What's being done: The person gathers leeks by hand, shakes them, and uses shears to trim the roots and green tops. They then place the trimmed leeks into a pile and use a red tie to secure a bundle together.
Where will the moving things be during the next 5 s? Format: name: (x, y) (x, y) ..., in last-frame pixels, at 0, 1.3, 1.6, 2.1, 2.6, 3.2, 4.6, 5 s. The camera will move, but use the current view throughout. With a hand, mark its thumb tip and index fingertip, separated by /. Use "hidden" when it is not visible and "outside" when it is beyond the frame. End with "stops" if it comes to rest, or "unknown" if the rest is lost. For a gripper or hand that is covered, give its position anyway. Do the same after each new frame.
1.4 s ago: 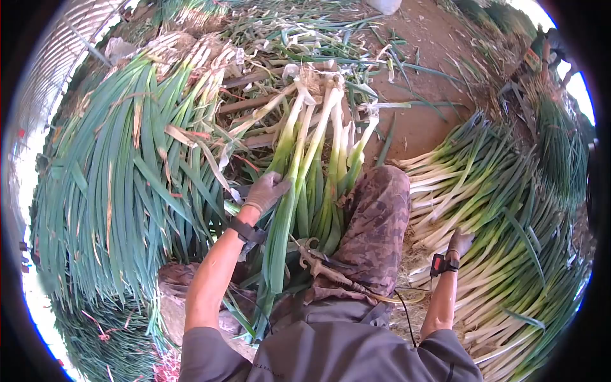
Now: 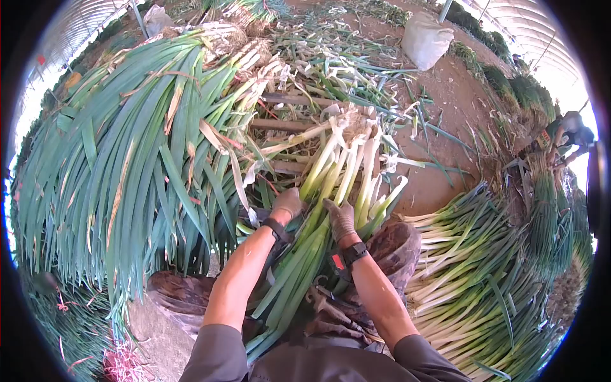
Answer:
bunch of leeks: (325, 186) (297, 177) (299, 170) (272, 105) outside (349, 237) (369, 258) (355, 262)
left hand: (303, 201)/(297, 196) (282, 166)/(281, 170) (290, 174)/(294, 182) (282, 140)/(277, 135) (218, 128)/(152, 109) (232, 144)/(232, 138) (269, 144)/(268, 137) (304, 176)/(296, 170)
right hand: (326, 201)/(329, 197) (311, 187)/(327, 178) (307, 156)/(314, 151) (263, 107)/(277, 88) outside (348, 266)/(357, 218) (366, 278)/(374, 249) (357, 274)/(369, 244)

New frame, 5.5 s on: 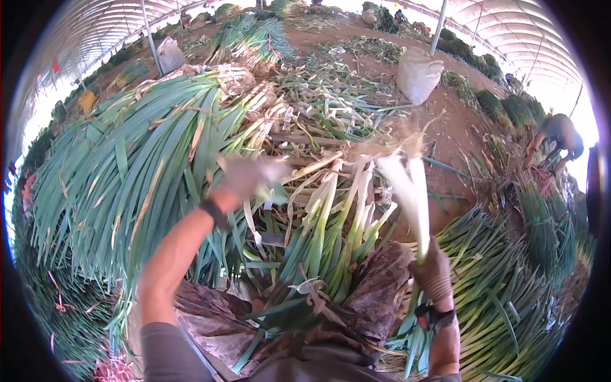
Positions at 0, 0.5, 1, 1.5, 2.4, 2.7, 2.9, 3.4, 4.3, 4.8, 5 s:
bunch of leeks: (423, 248) (415, 243) (379, 260) (347, 171) (322, 232) (326, 236) (334, 231) (338, 226) (395, 215) (468, 276) (463, 281)
peeled leek leaf: (263, 186) (298, 54) hidden hidden hidden hidden hidden hidden hidden hidden hidden
left hand: (254, 179)/(256, 174) (329, 125)/(350, 90) (277, 172)/(277, 167) (234, 190)/(244, 157) (323, 305)/(322, 291) (324, 230)/(318, 229) (324, 228)/(328, 226) (327, 209)/(315, 207) (354, 150)/(361, 151) (382, 209)/(369, 204) (333, 226)/(327, 227)
right hand: (410, 265)/(423, 241) (405, 257)/(417, 232) (377, 276)/(383, 250) (361, 173)/(343, 146) (314, 277)/(325, 256) (323, 288)/(325, 266) (335, 288)/(331, 274) (321, 294)/(324, 279) (400, 282)/(415, 247) (443, 286)/(447, 288) (433, 294)/(431, 301)

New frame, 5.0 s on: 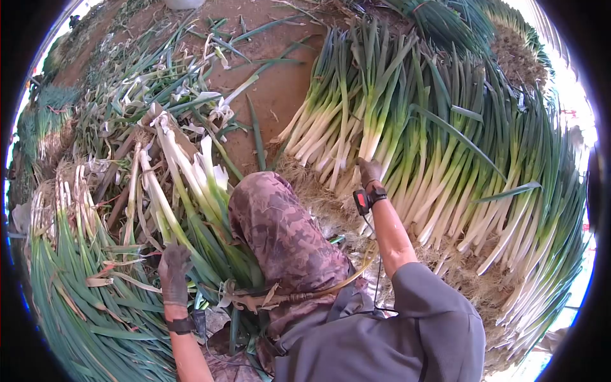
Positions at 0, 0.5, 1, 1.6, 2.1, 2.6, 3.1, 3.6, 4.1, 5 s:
bunch of leeks: (374, 124) (353, 122) (329, 94) (322, 110) stops
bunch of leeks: (176, 229) (176, 229) (176, 229) (176, 229) (172, 228) (176, 218) (163, 231) (137, 233) (147, 228) (146, 227)
left hand: (169, 250)/(176, 242) (172, 247)/(181, 245) (176, 245)/(184, 245) (178, 246)/(176, 248) (189, 240)/(179, 240) (187, 235)/(178, 240) (155, 262)/(155, 255) (133, 257)/(131, 252) (134, 247)/(133, 244) (97, 185)/(108, 161)
right hand: (354, 160)/(359, 165) (327, 162)/(336, 166) (302, 118)/(300, 121) (309, 155)/(310, 154) (177, 227)/(179, 219) (184, 218)/(192, 205) (179, 220)/(186, 205) (141, 224)/(147, 212) (135, 221)/(140, 216) (145, 237)/(152, 231)

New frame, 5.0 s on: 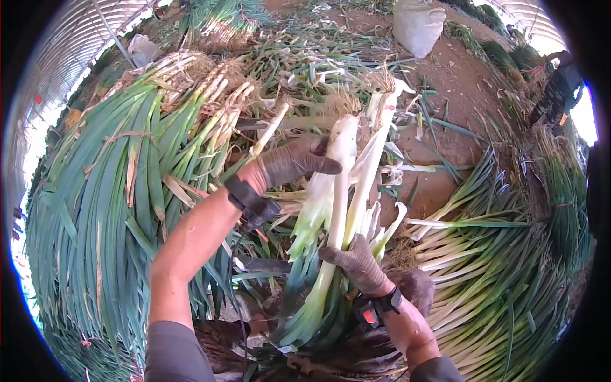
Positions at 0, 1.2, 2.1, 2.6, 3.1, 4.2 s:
bunch of leeks: (334, 244) (313, 262) (304, 251) (360, 231) (369, 229) (321, 245)
peeled leek leaf: (307, 224) (265, 222) (268, 211) (248, 168) outside hidden
long green leek leaf: hidden hidden hidden hidden (364, 164) (338, 208)
left hand: (339, 166)/(342, 144) (325, 169)/(319, 157) (336, 113)/(332, 110) (235, 149)/(231, 147) (326, 30)/outside (318, 124)/(323, 120)
right hand: (322, 249)/(325, 245) (294, 281)/(298, 267) (287, 272)/(296, 259) (343, 247)/(345, 236) (354, 241)/(355, 231) (317, 268)/(318, 246)

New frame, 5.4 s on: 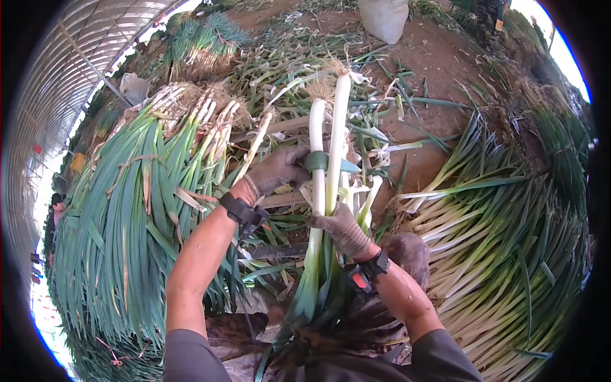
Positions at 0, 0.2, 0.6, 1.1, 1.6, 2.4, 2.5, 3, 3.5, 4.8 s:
bunch of leeks: (324, 210) (324, 213) (326, 212) (323, 207) (293, 240) (342, 7) (528, 111) (474, 215) (456, 189) (456, 169)
long green leek leaf: (317, 160) (255, 76) (251, 224) hidden hidden hidden hidden hidden hidden hidden
left hand: (305, 175)/(317, 157) (214, 87)/(216, 86) (229, 211)/(230, 210) (282, 145)/(279, 134) (286, 164)/(285, 157) (310, 187)/(264, 108) (297, 206)/(264, 151) (295, 267)/(277, 242) (296, 274)/(282, 255) (310, 270)/(289, 251)
right hand: (308, 221)/(313, 214) (307, 223)/(312, 216) (309, 220)/(312, 214) (298, 217)/(306, 199) (285, 236)/(293, 217) (565, 117)/(566, 116) (535, 148)/(539, 150) (440, 238)/(436, 237) (425, 194)/(425, 197) (428, 178)/(427, 174)

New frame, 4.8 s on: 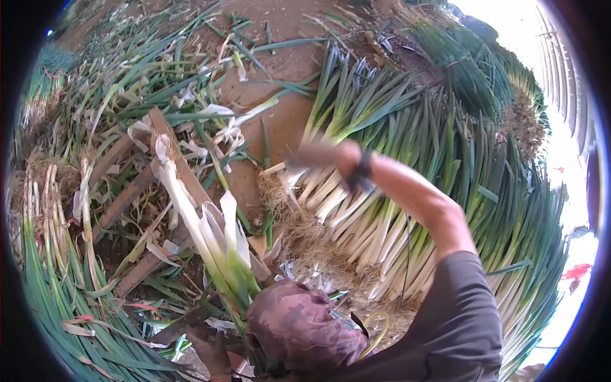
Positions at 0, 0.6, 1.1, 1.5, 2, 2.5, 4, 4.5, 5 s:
bunch of leeks: (339, 132) (327, 136) (358, 181) (359, 196) (370, 282) stops
thick leek: (212, 256) (212, 256) (212, 256) (212, 256) (212, 256) (214, 282) (192, 331) (265, 259) (270, 262)
slender leek: hidden hidden hidden hidden hidden hidden (197, 342) (197, 342) (192, 294)
left hand: (221, 333)/(187, 323) (234, 335)/(219, 330) (232, 333)/(200, 322) (228, 344)/(199, 330) (249, 347)/(231, 333) (253, 352)/(237, 331) (59, 309)/(50, 287) (96, 292)/(82, 279) (208, 277)/(196, 270)
right hand: (301, 160)/(297, 153) (304, 169)/(290, 155) (328, 211)/(322, 208) (337, 217)/(327, 207) (345, 221)/(344, 208) (204, 307)/(211, 294) (190, 374)/(192, 371) (253, 302)/(245, 302) (254, 298)/(248, 298)

